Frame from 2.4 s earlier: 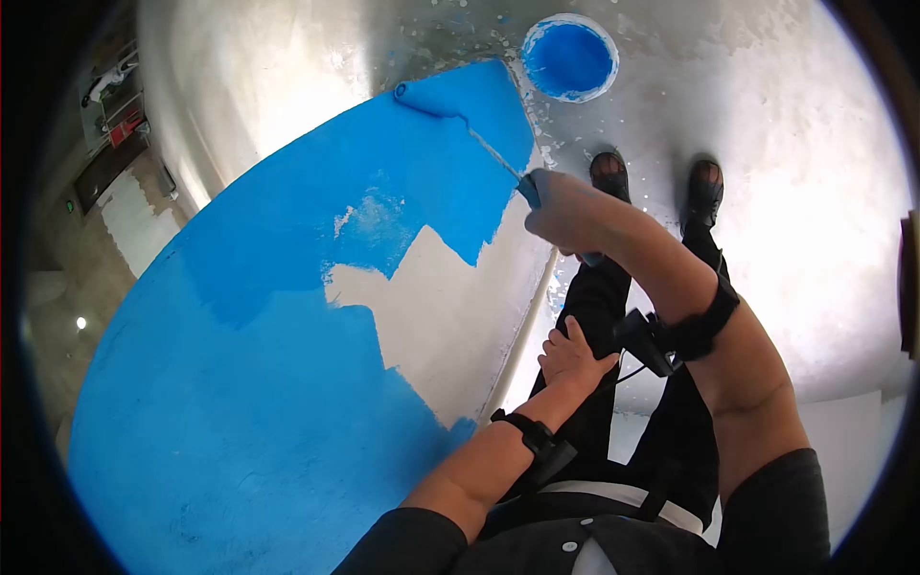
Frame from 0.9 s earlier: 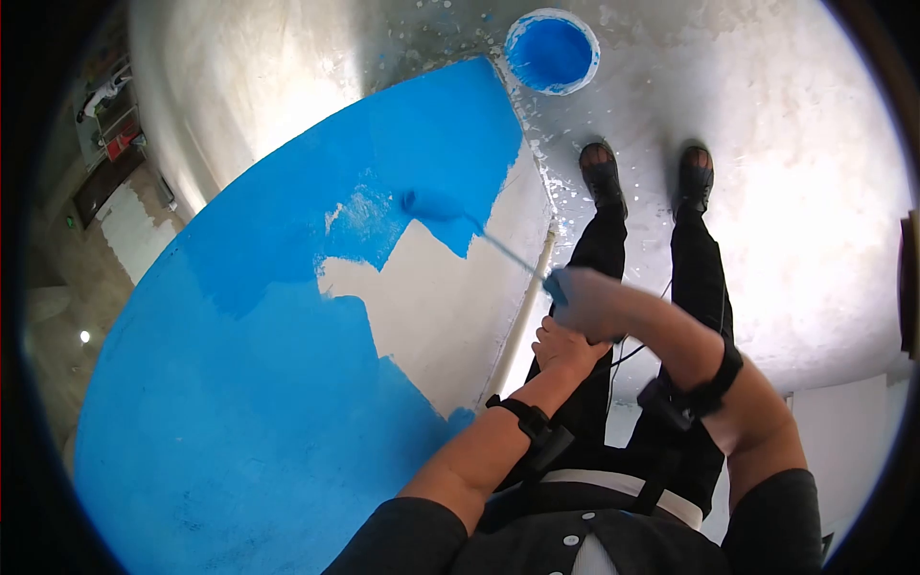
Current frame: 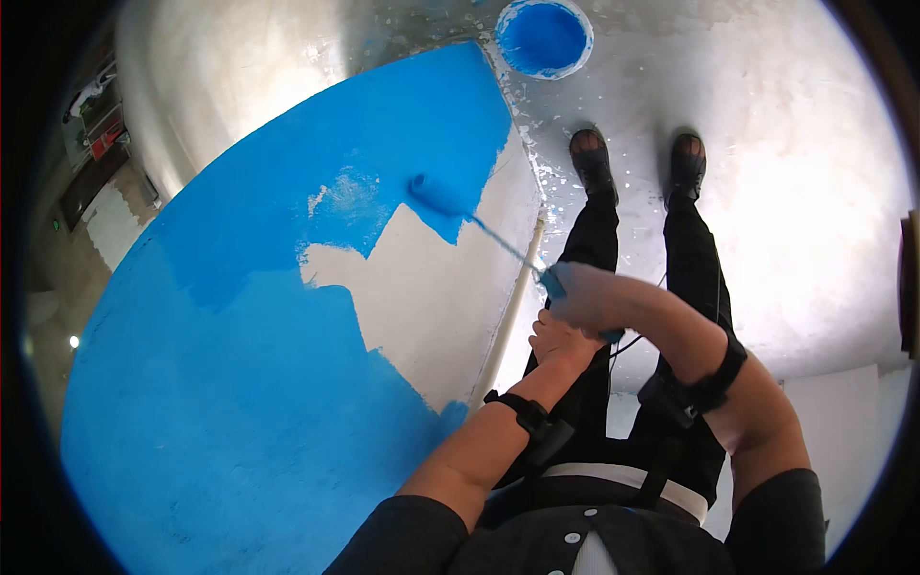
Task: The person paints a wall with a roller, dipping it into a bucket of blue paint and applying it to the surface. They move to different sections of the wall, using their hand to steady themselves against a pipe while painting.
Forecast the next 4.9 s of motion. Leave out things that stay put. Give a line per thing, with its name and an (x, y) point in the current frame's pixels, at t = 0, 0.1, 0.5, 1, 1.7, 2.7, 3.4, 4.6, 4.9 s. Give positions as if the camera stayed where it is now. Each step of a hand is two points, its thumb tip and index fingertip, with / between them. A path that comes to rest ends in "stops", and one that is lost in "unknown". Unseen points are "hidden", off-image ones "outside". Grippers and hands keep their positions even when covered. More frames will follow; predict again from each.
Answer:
blue paint roller: (486, 229) (489, 224) (483, 264) (482, 302) (471, 247) (449, 256) (399, 189) (565, 59) (568, 70)
left hand: (609, 334)/(562, 306) (604, 336)/(559, 306) (579, 285)/(560, 314) (593, 333)/(552, 304) (587, 339)/(560, 312) (592, 336)/(559, 310) (608, 320)/(567, 301) (607, 325)/(553, 295) (622, 329)/(565, 302)
right hand: (552, 310)/(562, 298) (553, 304)/(565, 296) (541, 348)/(540, 329) (544, 380)/(551, 344) (546, 321)/(556, 303) (554, 322)/(558, 300) (520, 264)/(518, 238) (573, 89)/(583, 99) (588, 107)/(592, 118)

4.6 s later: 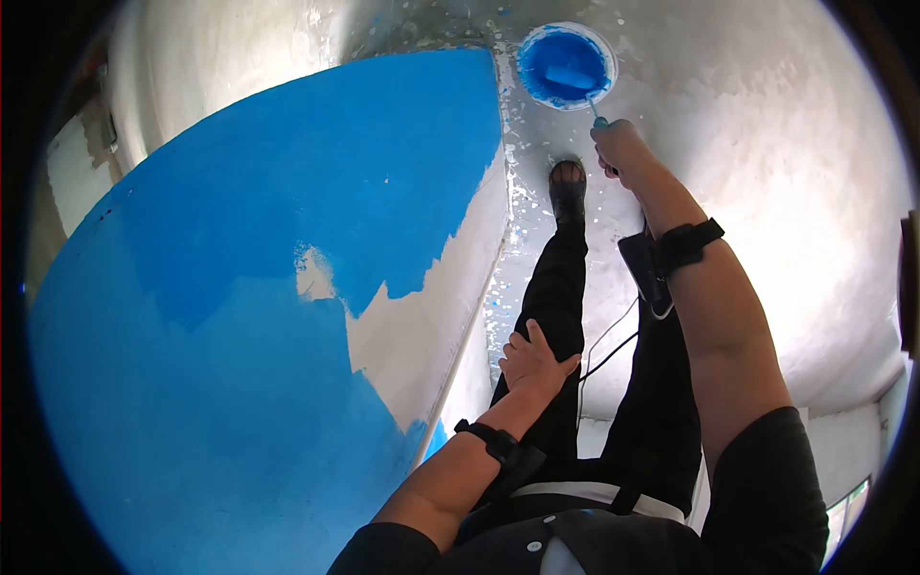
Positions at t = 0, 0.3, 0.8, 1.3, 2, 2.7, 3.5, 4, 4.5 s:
blue paint roller: (589, 99) (601, 117) (394, 466) (411, 482) (435, 443) (459, 294) (390, 442) (355, 434) (318, 489)
left hand: (575, 359)/(525, 323) (588, 364)/(536, 332) (534, 479)/(552, 419) outside unknown
right hand: (589, 131)/(593, 141) (610, 157)/(608, 167) (475, 527)/(473, 519) (446, 513)/(451, 496) (455, 462)/(476, 480) (481, 322)/(515, 365) (482, 514)/(495, 485) (462, 504)/(483, 477) (441, 548)/(464, 517)

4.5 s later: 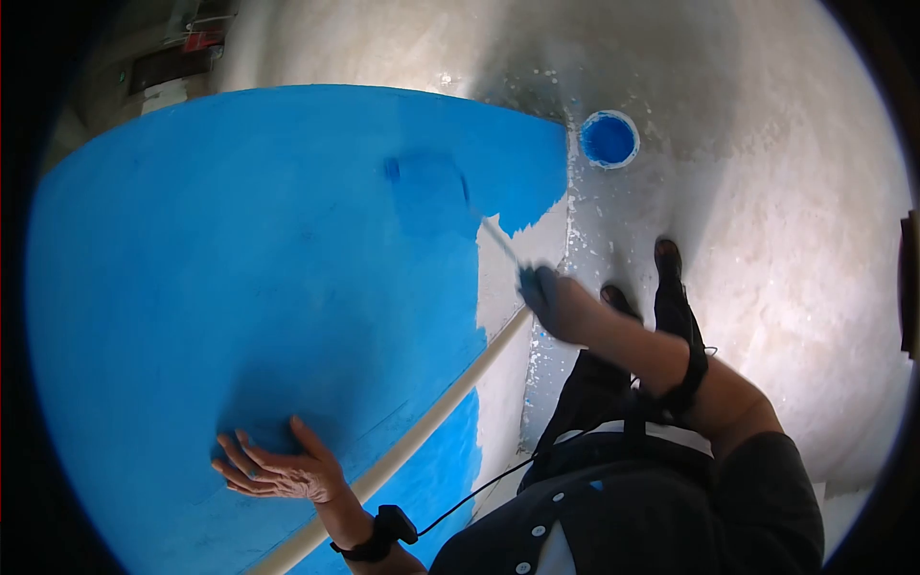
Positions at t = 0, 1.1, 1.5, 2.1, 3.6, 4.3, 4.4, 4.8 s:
blue paint roller: (479, 216) (401, 160) (368, 148) (403, 262) (431, 324) (299, 170) (329, 212) (276, 165)
left hand: (288, 416)/(236, 431) (284, 421)/(234, 433) (283, 426)/(234, 436) (402, 560)/(388, 536) outside (238, 485)/(236, 475) (227, 479)/(223, 472) (241, 467)/(236, 462)
right hand: (521, 285)/(534, 284) (458, 268)/(478, 257) (425, 258)/(453, 247) (466, 356)/(483, 336) (488, 392)/(501, 379) (389, 289)/(422, 272) (410, 326)/(435, 305) (385, 297)/(410, 268)

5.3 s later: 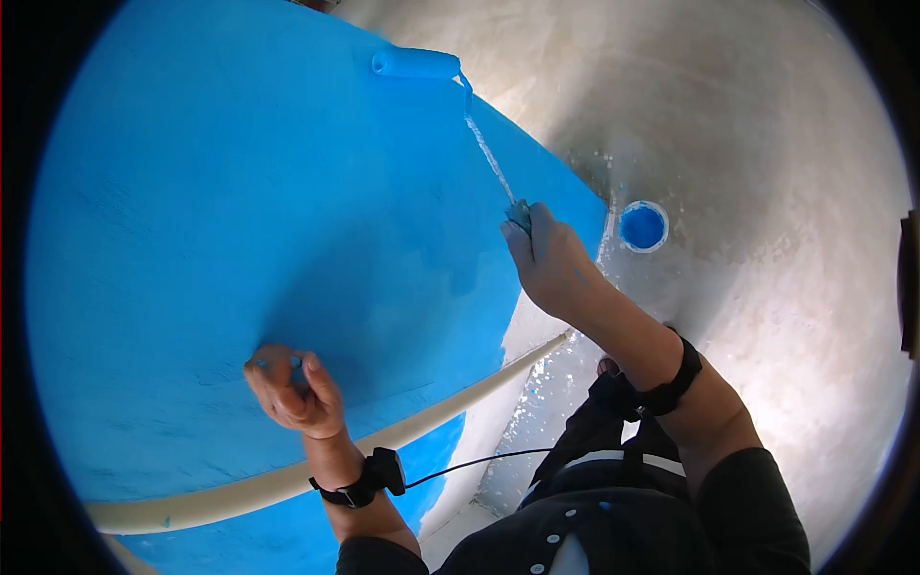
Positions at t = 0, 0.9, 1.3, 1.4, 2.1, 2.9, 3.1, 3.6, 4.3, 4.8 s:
blue paint roller: (474, 129) (522, 197) (530, 176) (518, 233) (554, 188) (563, 289) (548, 309) (567, 288) (549, 321) (564, 315)
left hand: (305, 352)/(294, 357) (332, 379)/(325, 372) (508, 387)/(504, 386) (532, 399)/(521, 399) (560, 435)/(560, 419) (575, 457)/(583, 429) (578, 457)/(587, 427) (585, 447)/(579, 424) (590, 442)/(584, 414) (581, 442)/(577, 411)
right hand: (508, 240)/(526, 238) (525, 275)/(532, 279) (535, 254)/(545, 267) (525, 302)/(536, 301) (553, 256)/(558, 270) (568, 336)/(564, 354) (566, 368)/(566, 366) (581, 359)/(582, 356) (575, 373)/(577, 377) (579, 348)/(579, 368)

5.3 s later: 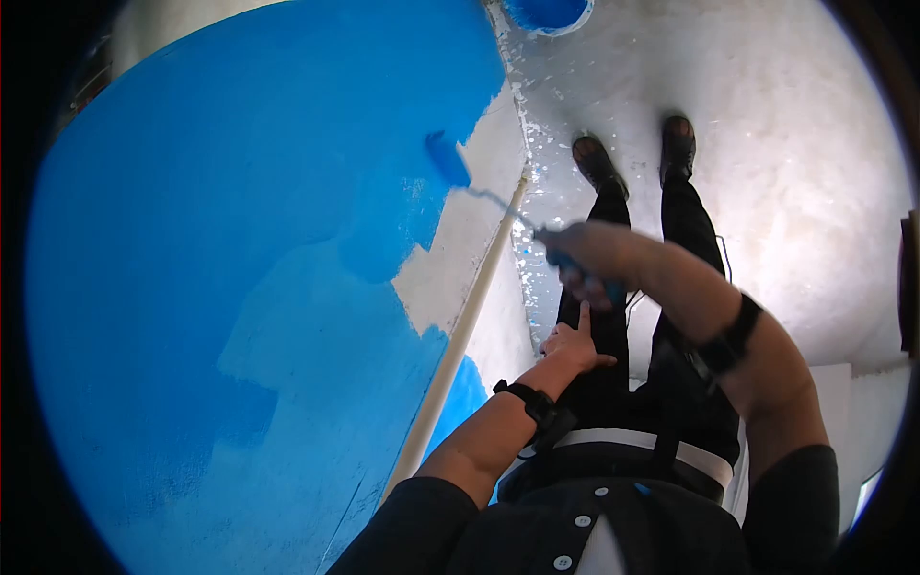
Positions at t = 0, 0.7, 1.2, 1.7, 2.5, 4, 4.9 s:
blue paint roller: (493, 197) (552, 93) (561, 6) (563, 7) (523, 95) (502, 194) (527, 132)
left hand: (611, 362)/(582, 312) (607, 280)/(574, 259) (603, 262)/(577, 239) (608, 262)/(583, 239) (608, 268)/(585, 245) (601, 287)/(586, 267) (605, 275)/(585, 248)
right hand: (541, 240)/(557, 273) (573, 125)/(584, 146) (560, 32)/(562, 39) (576, 32)/(584, 44) (589, 145)/(595, 156) (534, 257)/(541, 269) (544, 159)/(557, 179)

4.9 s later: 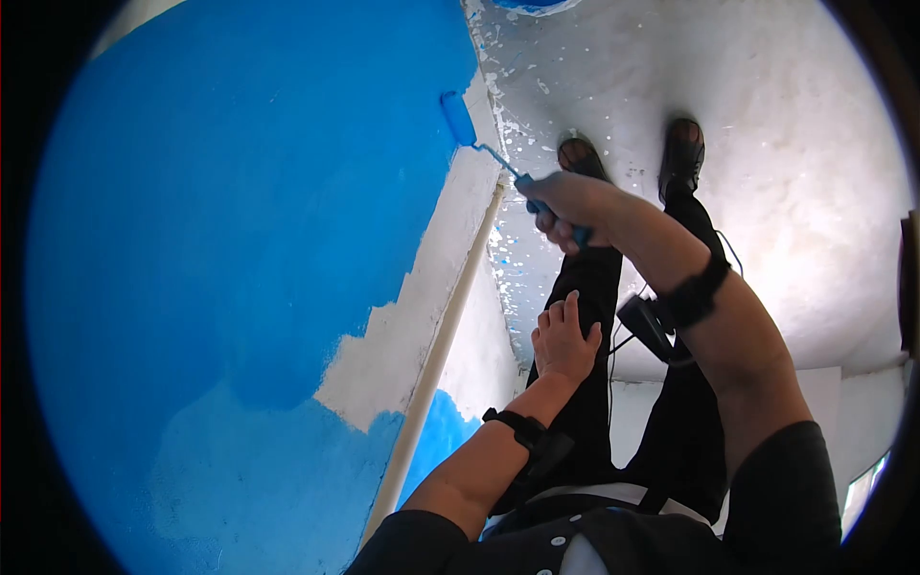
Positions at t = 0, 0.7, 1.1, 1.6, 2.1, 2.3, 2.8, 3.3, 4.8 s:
blue paint roller: (496, 155) (511, 139) (517, 120) (519, 114) (509, 140) (498, 128) (504, 165) (490, 203) (453, 244)
right hand: (520, 193)/(538, 222) (540, 161)/(560, 183) (539, 142)/(556, 160) (539, 135)/(553, 155) (538, 172)/(555, 196) (512, 173)/(530, 201) (537, 212)/(553, 237) (541, 295)/(533, 281) (508, 357)/(509, 337)

